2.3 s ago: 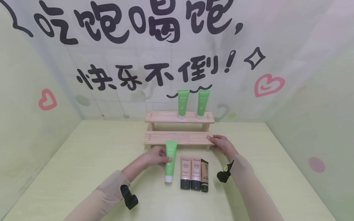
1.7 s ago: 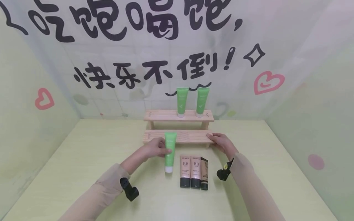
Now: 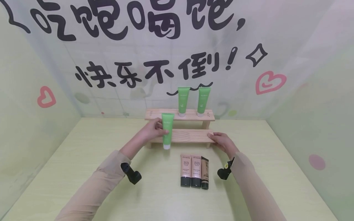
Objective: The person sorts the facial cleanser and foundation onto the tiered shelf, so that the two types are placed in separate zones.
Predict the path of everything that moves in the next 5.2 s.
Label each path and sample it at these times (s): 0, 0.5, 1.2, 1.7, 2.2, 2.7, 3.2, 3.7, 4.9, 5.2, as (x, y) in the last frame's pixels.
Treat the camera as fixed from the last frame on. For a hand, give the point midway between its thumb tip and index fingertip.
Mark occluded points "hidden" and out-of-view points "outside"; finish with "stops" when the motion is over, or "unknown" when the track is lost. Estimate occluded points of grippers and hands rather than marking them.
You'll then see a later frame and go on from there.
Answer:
green facial cleanser tube: (168, 130) (166, 124) (165, 116) (165, 110) (163, 103) (162, 101) stops
left hand: (167, 128) (166, 122) (165, 114) (164, 107) (162, 100) (161, 98) (161, 98) (160, 100) (163, 127) (169, 137)

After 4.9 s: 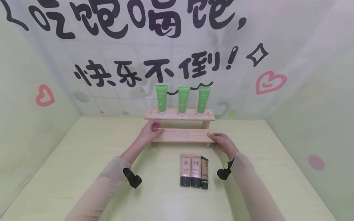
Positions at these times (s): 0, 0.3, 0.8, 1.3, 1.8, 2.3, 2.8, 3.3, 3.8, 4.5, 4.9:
pink BB cream tube: (185, 170) (185, 170) (185, 170) (185, 170) (185, 170) (185, 170) (186, 171) (186, 169) (186, 169) (191, 159) (192, 148)
left hand: (163, 127) (169, 137) (174, 145) (179, 152) (183, 158) (185, 163) (187, 168) (186, 167) (188, 165) (193, 156) (193, 145)

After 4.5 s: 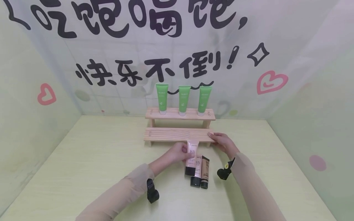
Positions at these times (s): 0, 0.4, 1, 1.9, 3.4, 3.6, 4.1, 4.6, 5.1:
pink BB cream tube: (191, 158) (193, 148) (194, 135) (201, 126) stops
left hand: (193, 155) (194, 145) (195, 132) (202, 123) (200, 130) (198, 133) (196, 142) (194, 153) (193, 160)

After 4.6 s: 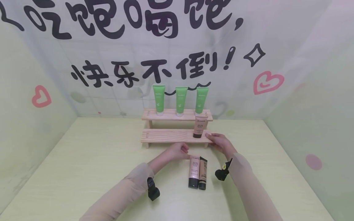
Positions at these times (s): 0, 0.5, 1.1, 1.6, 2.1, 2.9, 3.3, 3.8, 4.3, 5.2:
pink BB cream tube: (194, 172) (194, 172) (194, 172) (195, 172) (193, 171) (191, 162) (188, 152) (184, 141) (182, 134) (181, 125)
left hand: (191, 154) (191, 161) (195, 168) (196, 172) (195, 172) (191, 162) (188, 152) (185, 141) (182, 133) (180, 125)

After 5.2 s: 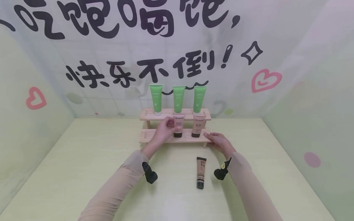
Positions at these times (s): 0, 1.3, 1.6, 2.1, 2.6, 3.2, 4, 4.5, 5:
slim tan foundation tube with black cap: (201, 173) (201, 173) (201, 173) (201, 173) (201, 173) (201, 172) (201, 172) (194, 165) (183, 156)
left hand: (178, 124) (174, 131) (174, 136) (187, 150) (196, 159) (202, 168) (204, 173) (196, 163) (185, 155)

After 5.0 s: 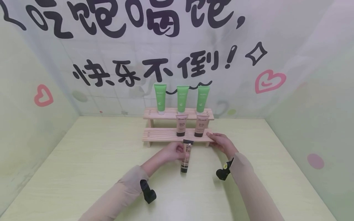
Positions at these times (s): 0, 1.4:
slim tan foundation tube with black cap: (186, 155) (162, 129)
left hand: (188, 154) (163, 128)

